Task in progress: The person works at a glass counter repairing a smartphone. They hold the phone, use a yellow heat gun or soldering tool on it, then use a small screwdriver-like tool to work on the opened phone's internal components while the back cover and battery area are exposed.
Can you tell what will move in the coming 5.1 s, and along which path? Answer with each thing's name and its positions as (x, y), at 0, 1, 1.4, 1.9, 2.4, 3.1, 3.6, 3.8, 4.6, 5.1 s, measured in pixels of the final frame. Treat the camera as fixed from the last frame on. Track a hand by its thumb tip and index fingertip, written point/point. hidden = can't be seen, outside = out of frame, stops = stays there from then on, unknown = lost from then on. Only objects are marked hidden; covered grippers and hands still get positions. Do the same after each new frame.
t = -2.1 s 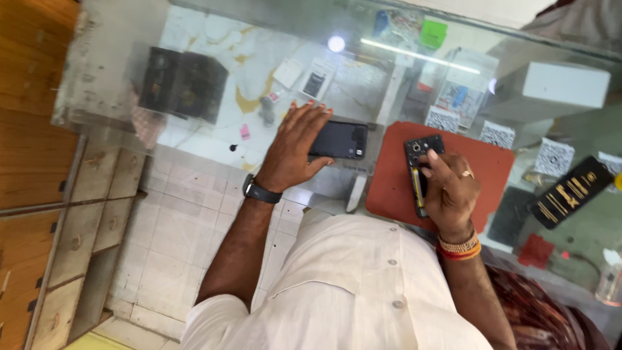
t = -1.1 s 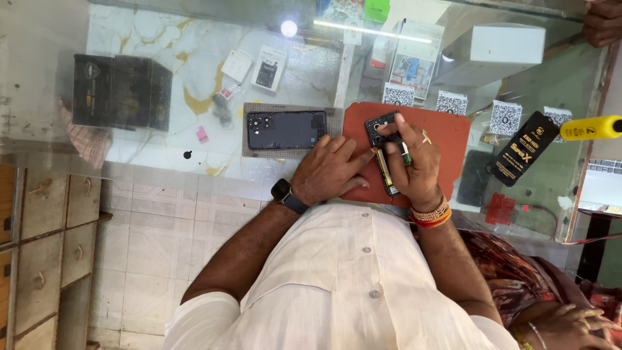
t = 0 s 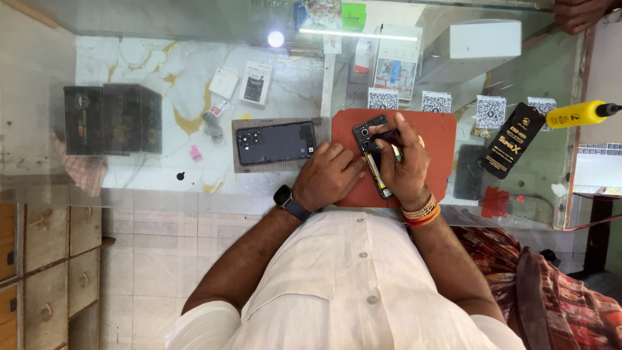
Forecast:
small dark precision screwdriver: (387, 135) (364, 129) (362, 135) (372, 131) (372, 132) (371, 133) (381, 134) (379, 130) (373, 128) (357, 124)
left hand: (362, 173)/(362, 161) (363, 174)/(364, 167) (363, 175)/(362, 166) (361, 172)/(359, 158) (362, 165)/(358, 146) (361, 164)/(359, 144) (353, 158)/(351, 147) (356, 162)/(356, 148) (357, 163)/(357, 147) (358, 160)/(357, 140)
right hand: (381, 139)/(398, 114) (366, 135)/(361, 113) (364, 133)/(354, 120) (366, 139)/(363, 116) (369, 136)/(366, 112) (366, 138)/(366, 119) (383, 136)/(389, 109) (378, 131)/(387, 106) (371, 129)/(374, 105) (361, 122)/(350, 104)

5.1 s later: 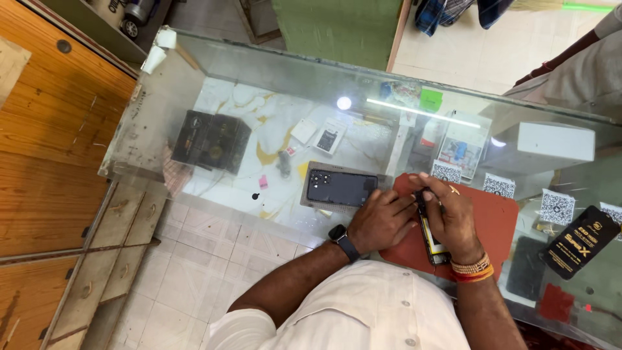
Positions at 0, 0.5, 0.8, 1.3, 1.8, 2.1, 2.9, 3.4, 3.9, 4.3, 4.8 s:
small dark precision screwdriver: (423, 192) (424, 195) (426, 197) (425, 196) (426, 197) (426, 197) (469, 213) (461, 197) (456, 201) (454, 202) (441, 202)
left hand: (414, 224)/(417, 206) (413, 226)/(415, 212) (413, 229)/(416, 211) (412, 229)/(415, 212) (411, 231)/(415, 216) (412, 230)/(416, 211) (409, 223)/(411, 219) (406, 219)/(408, 216) (406, 218)/(408, 214) (409, 220)/(406, 216) (414, 211)/(415, 208)
right hand: (426, 191)/(420, 173) (435, 190)/(419, 175) (431, 191)/(425, 178) (425, 196)/(424, 180) (425, 199)/(428, 182) (424, 202)/(430, 181) (461, 217)/(490, 196) (455, 202)/(476, 181) (449, 205)/(469, 184) (446, 206)/(466, 185) (446, 205)/(444, 188)

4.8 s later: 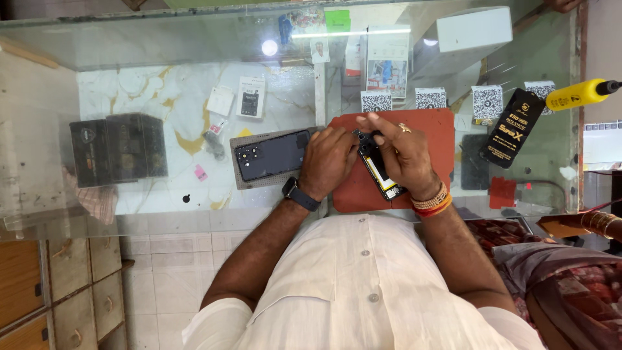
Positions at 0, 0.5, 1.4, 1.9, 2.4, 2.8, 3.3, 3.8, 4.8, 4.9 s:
small dark precision screwdriver: (373, 132) (374, 127) (370, 135) (381, 134) (372, 132) (373, 128) (371, 130) (378, 126) (380, 143) (373, 149)
left hand: (354, 148)/(354, 145) (357, 143)/(355, 143) (348, 158)/(345, 153) (351, 156)/(345, 151) (348, 156)/(347, 151) (352, 155)/(349, 150) (354, 153)/(350, 148) (354, 157)/(351, 151) (354, 160)/(351, 152) (357, 162)/(352, 155)
right hand: (379, 134)/(371, 117) (372, 130)/(373, 113) (371, 135)/(368, 122) (385, 134)/(377, 120) (378, 132)/(369, 114) (373, 131)/(369, 111) (372, 134)/(369, 112) (380, 130)/(377, 110) (379, 146)/(388, 118) (372, 152)/(379, 126)

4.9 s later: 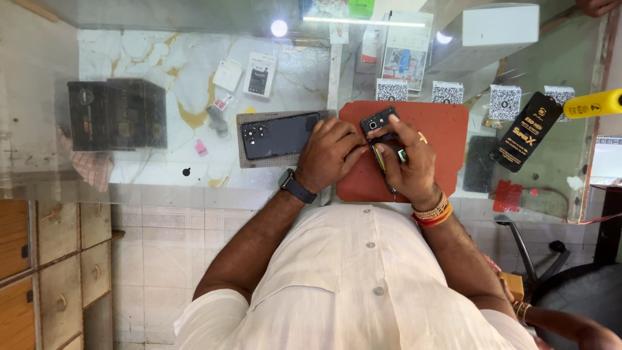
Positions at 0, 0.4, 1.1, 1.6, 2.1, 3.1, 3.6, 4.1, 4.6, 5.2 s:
small dark precision screwdriver: (384, 138) (414, 122) (401, 119) (393, 118) (395, 114) (391, 112) (393, 111) (398, 114) (387, 139) (397, 112)
left hand: (364, 151)/(360, 143) (360, 151)/(358, 147) (360, 151)/(359, 142) (346, 151)/(362, 138) (348, 156)/(365, 140) (355, 157)/(375, 132) (355, 154)/(374, 133) (356, 147)/(367, 131) (364, 153)/(361, 145) (359, 150)/(360, 144)
right hand: (381, 142)/(393, 115) (408, 127)/(431, 96) (394, 122)/(409, 99) (386, 121)/(390, 98) (390, 119)/(393, 98) (391, 117)/(394, 93) (389, 119)/(397, 91) (399, 117)/(407, 90) (385, 143)/(397, 117) (395, 115)/(410, 88)

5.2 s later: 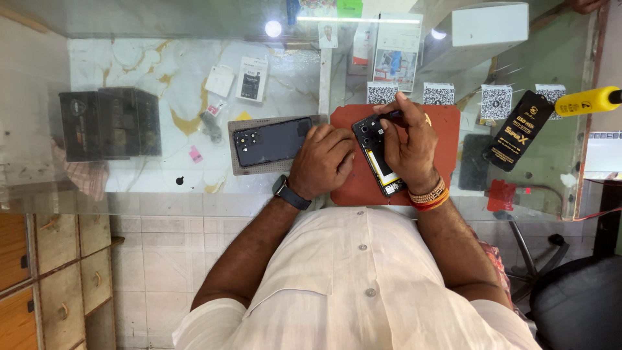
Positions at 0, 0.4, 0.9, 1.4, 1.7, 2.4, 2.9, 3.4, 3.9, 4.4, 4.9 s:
small dark precision screwdriver: (388, 115) (382, 117) (374, 115) (371, 113) (373, 114) (374, 110) (374, 113) (372, 118) (398, 115) (399, 115) (395, 141)
left hand: (352, 153)/(353, 147) (348, 157)/(352, 149) (346, 154)/(352, 141) (346, 151)/(352, 134) (346, 147)/(350, 135) (368, 157)/(362, 125) (367, 160)/(361, 128) (368, 158)/(362, 125) (353, 149)/(352, 139) (356, 150)/(355, 139) (358, 158)/(358, 152)
right hand: (387, 118)/(400, 91) (379, 119)/(388, 100) (372, 118)/(367, 96) (376, 110)/(369, 90) (375, 113)/(370, 92) (377, 113)/(370, 94) (375, 117)/(372, 94) (377, 119)/(377, 93) (394, 119)/(409, 92) (392, 120)/(410, 92) (390, 145)/(410, 118)

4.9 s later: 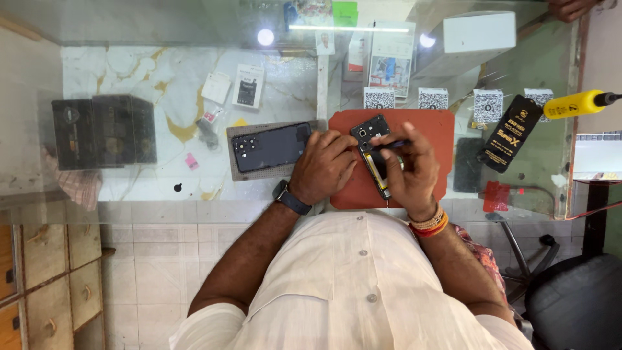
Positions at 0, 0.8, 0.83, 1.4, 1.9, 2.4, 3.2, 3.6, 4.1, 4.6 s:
small dark precision screwdriver: (392, 145) (400, 110) (398, 112) (389, 109) (391, 104) (392, 104) (391, 103) (389, 106) (395, 129) (404, 137)
left hand: (355, 163)/(355, 156) (355, 170)/(360, 148) (355, 170)/(360, 148) (355, 165)/(355, 142) (364, 171)/(362, 139) (369, 179)/(366, 140) (369, 178)/(365, 140) (368, 178)/(366, 141) (351, 159)/(350, 147) (352, 166)/(352, 160)
right hand: (386, 149)/(406, 122) (393, 114)/(408, 90) (391, 115)/(405, 92) (383, 116)/(385, 93) (392, 106)/(390, 86) (395, 108)/(391, 80) (388, 109)/(390, 81) (387, 114)/(393, 84) (389, 136)/(410, 103) (397, 144)/(422, 116)

